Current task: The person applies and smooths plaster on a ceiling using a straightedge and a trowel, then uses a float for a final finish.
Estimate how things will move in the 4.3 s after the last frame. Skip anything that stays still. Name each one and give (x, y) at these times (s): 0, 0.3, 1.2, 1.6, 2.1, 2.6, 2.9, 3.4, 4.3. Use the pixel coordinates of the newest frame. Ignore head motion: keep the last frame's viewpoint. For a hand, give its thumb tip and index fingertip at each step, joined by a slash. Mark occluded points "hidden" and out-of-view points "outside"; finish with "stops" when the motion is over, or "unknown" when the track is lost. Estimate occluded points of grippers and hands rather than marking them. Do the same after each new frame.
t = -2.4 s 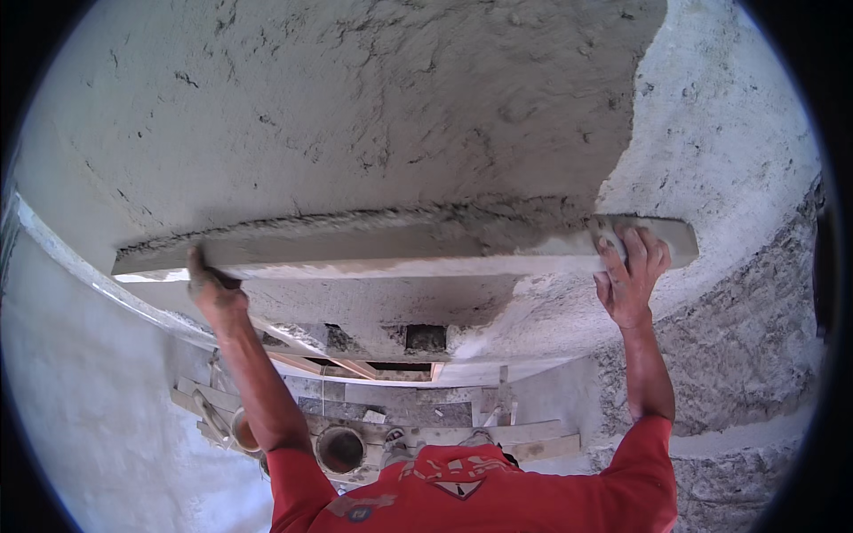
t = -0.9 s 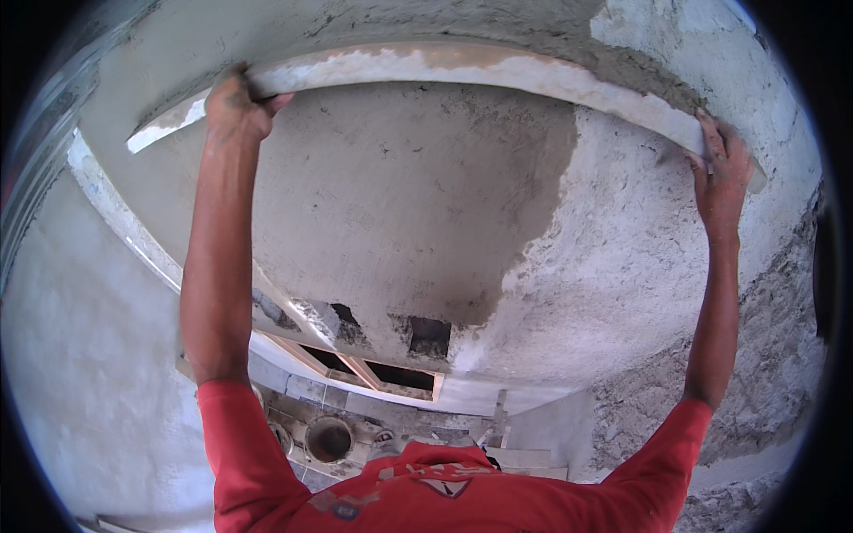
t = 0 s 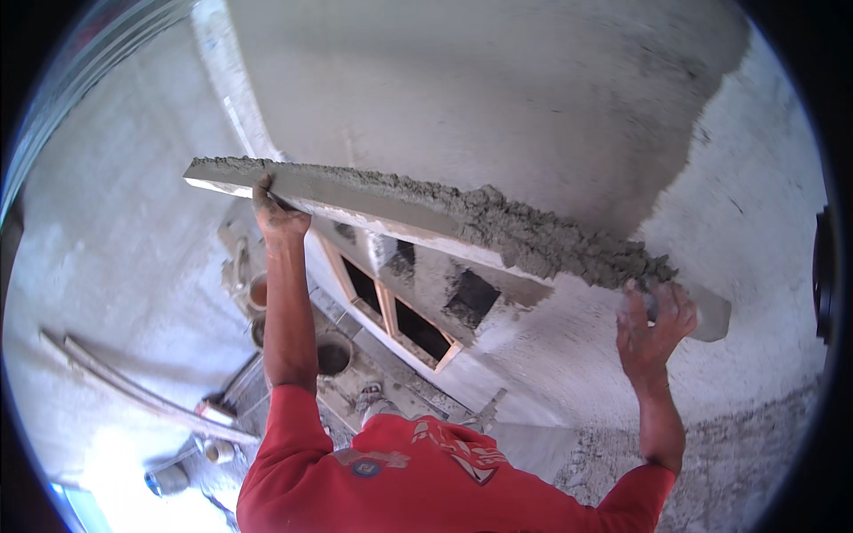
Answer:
long straightedge screed bar: (453, 229) (320, 271) (176, 408) (182, 384) (210, 362) (208, 340) (221, 335) (230, 373) (213, 374)
left hand: (266, 176)/(276, 165) (177, 273)/(187, 258) (130, 426)/(131, 417) (212, 374)/(208, 370) (264, 357)/(251, 356) (273, 349)/(260, 344) (282, 347)/(273, 341) (288, 359)/(280, 351) (260, 356)/(250, 352)
right hand: (629, 304)/(628, 285) (488, 283)/(473, 263) (334, 321)/(316, 301) (440, 332)/(430, 312) (467, 340)/(464, 320) (365, 354)/(347, 330) (242, 322)/(213, 278) (260, 342)/(235, 313) (326, 357)/(322, 352)

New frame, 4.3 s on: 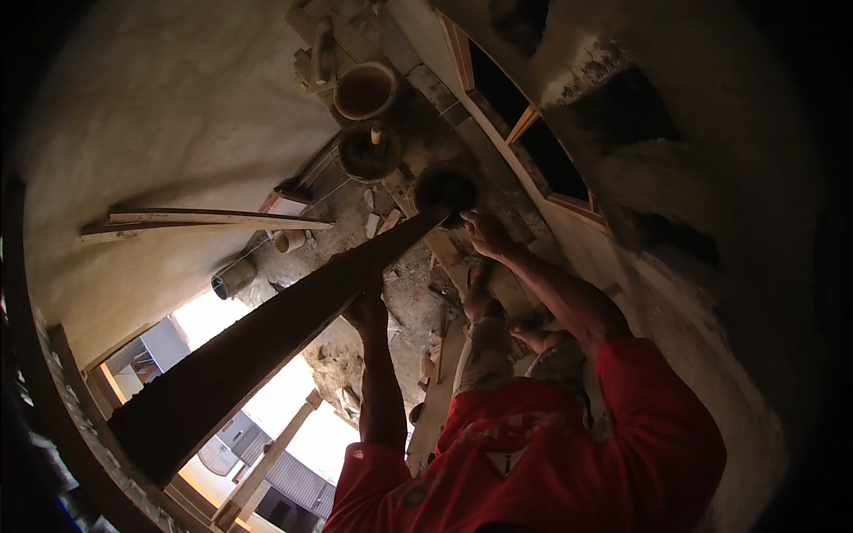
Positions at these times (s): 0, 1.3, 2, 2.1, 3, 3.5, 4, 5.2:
long straightedge screed bar: (293, 320) (707, 382) hidden hidden hidden hidden hidden hidden
left hand: (372, 270)/(352, 259) (770, 306)/(766, 194) unknown
right hand: (466, 227)/(459, 215) (676, 437)/(694, 445) unknown

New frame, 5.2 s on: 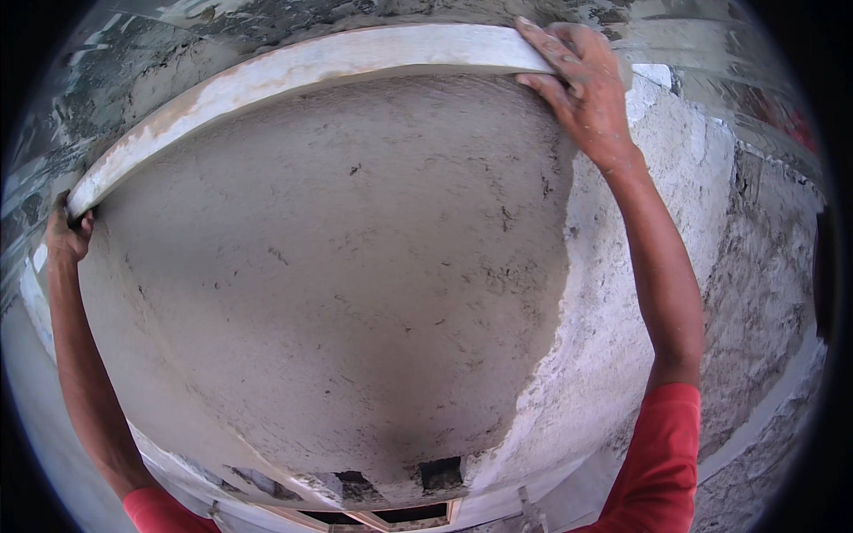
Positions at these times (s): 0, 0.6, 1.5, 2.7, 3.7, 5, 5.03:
long straightedge screed bar: (320, 59) (312, 86) (343, 334) (433, 86) (400, 421) outside outside
left hand: (68, 188)/(79, 194) (72, 197)/(83, 203) (176, 324)/(194, 321) (80, 173)/(89, 182) (220, 424)/(227, 415) unknown
right hand: (522, 79)/(515, 27) (536, 97)/(527, 45) (594, 326)/(594, 306) (564, 110)/(558, 68) (566, 392)/(559, 384) (413, 473)/(411, 428) (419, 473)/(414, 431)

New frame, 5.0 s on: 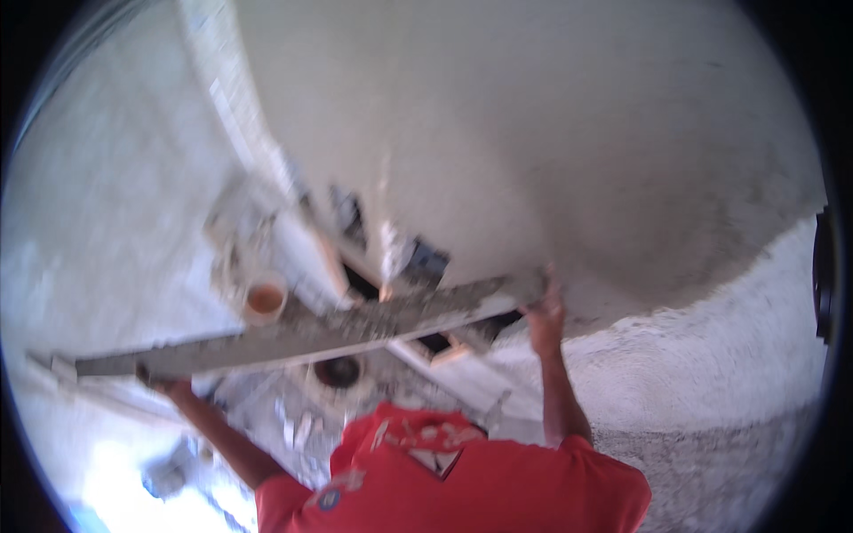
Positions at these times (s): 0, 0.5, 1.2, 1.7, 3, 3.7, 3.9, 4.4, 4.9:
long straightedge screed bar: (327, 334) (311, 426) (262, 486) (234, 454) (283, 417) (275, 462) (268, 449) (276, 425) (271, 443)
steel trowel with wooden handle: hidden (274, 334) (274, 334) (274, 334) (272, 337) (333, 362) (332, 359) (301, 359) (330, 401)
left hand: (138, 368)/(145, 348) (189, 499)/(189, 479) outside/(208, 527) (271, 411)/(259, 410) (283, 418)/(271, 422) (302, 406)/(289, 403) (306, 400)/(294, 394) (315, 398)/(307, 390) (314, 406)/(306, 400)
right hand: (522, 301)/(546, 266) (472, 307)/(471, 289) (352, 352)/(365, 338) (404, 360)/(410, 346) (275, 327)/(275, 324) (354, 360)/(355, 366) (358, 367)/(359, 368) (368, 416)/(353, 399) (352, 423)/(351, 409)

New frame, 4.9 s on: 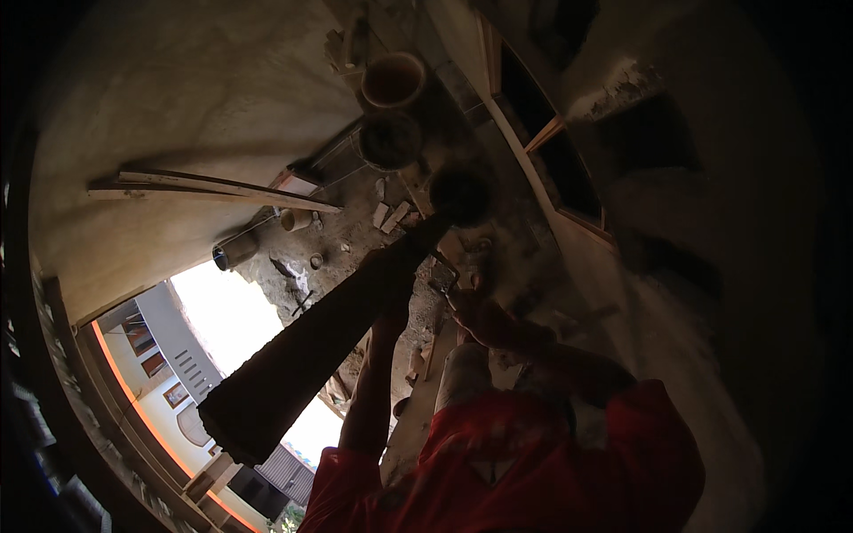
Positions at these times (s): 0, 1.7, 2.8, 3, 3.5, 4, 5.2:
long straightedge screed bar: (333, 326) (227, 221) (221, 349) (179, 336) hidden (153, 276) (158, 87)
steel trowel with wooden handle: (440, 277) (481, 198) (494, 295) (619, 457) hidden hidden hidden
left hand: (413, 283)/(405, 270) (305, 244)/(309, 211) (168, 382)/(167, 342) (166, 333)/(174, 284) (282, 396)/(223, 259) (339, 369)/(241, 266) (297, 173)/(184, 169)
right hand: (456, 317)/(462, 292) (523, 256)/(522, 228) (482, 286)/(494, 287) (587, 318)/(591, 284) unknown

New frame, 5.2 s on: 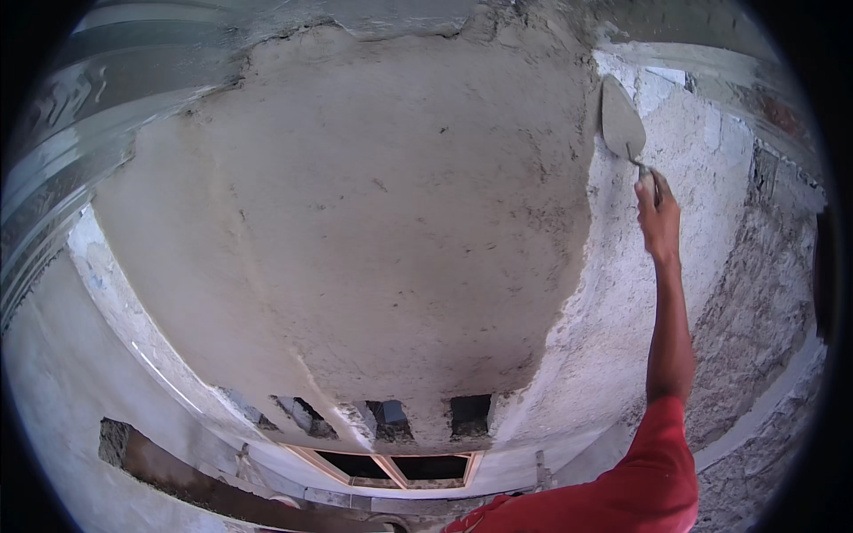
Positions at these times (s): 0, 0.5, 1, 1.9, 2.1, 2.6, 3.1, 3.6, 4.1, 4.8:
long straightedge screed bar: (227, 496) (224, 504) (238, 483) (239, 509) (231, 522) (237, 518) (228, 512) (233, 517) (234, 517) (242, 520)
steel trowel with wooden handle: (625, 131) (506, 90) (474, 97) (546, 60) (560, 62) (581, 81) (592, 109) (600, 140) (599, 124) (515, 131)
left hand: (270, 510)/(244, 512) (273, 509)/(245, 507) (278, 504)/(249, 501) (271, 521)/(263, 507) outside/(257, 515) outside/(257, 519) outside/(274, 519) outside/(267, 519) (264, 532)/(261, 516) (282, 529)/(268, 528)
right hand: (638, 185)/(645, 174) (507, 131)/(526, 127) (482, 145)/(496, 141) (581, 96)/(592, 73) (593, 97)/(603, 77) (604, 127)/(619, 117) (605, 160)/(614, 149) (611, 187)/(620, 177) (603, 171)/(615, 168) (528, 182)/(546, 169)

